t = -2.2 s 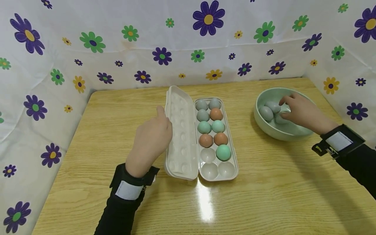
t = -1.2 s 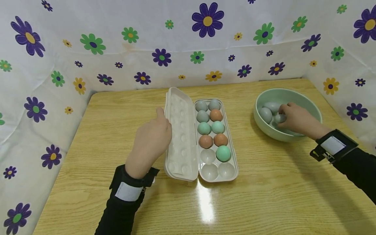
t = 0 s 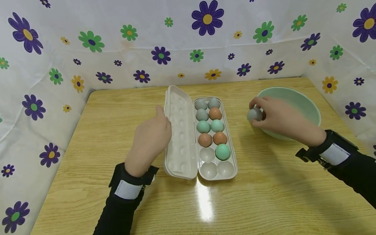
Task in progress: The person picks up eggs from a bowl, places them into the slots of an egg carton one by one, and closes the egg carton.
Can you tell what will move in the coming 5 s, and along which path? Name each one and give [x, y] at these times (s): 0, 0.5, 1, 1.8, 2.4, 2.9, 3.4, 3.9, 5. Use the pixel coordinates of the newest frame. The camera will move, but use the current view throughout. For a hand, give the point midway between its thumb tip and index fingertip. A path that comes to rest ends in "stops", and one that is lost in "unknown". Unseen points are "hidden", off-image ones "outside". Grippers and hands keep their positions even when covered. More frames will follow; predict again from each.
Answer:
grey egg: [254, 116] [218, 138] [206, 154] stops
right hand: [241, 116] [209, 138] [199, 149] [198, 153] [198, 152] [217, 117] [254, 93] [256, 103] [259, 108]

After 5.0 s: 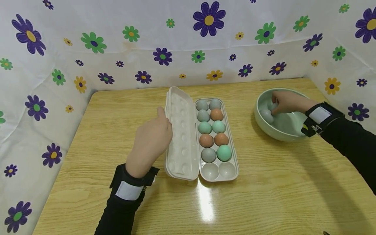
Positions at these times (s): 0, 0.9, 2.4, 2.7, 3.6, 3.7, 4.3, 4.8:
grey egg: [272, 107] [252, 111] [210, 171] stops
right hand: [261, 108] [239, 113] [200, 171] [199, 171] [199, 171] [199, 171] [199, 171] [203, 161]

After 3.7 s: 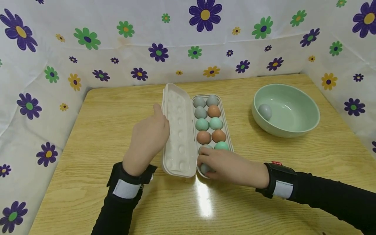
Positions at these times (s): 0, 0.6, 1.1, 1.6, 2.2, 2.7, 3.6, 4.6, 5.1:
grey egg: [265, 112] [265, 112] [265, 112] [265, 112] [265, 112] [266, 110] [267, 103] [223, 166] [223, 168]
right hand: [196, 169] [196, 168] [200, 158] [243, 106] [252, 109] [254, 108] [252, 107] [215, 163] [215, 167]

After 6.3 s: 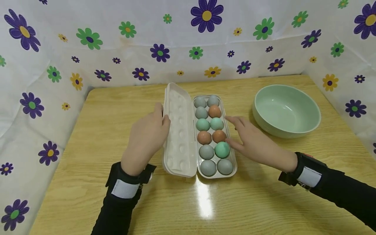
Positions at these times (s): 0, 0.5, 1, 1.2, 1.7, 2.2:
white egg carton lid: [180, 131] [182, 129] [206, 127] [213, 130] [214, 134] [214, 134]
left hand: [161, 115] [163, 111] [197, 115] [211, 121] [220, 131] [219, 133]
right hand: [217, 129] [221, 124] [225, 121] [225, 121] [225, 123] [220, 125]

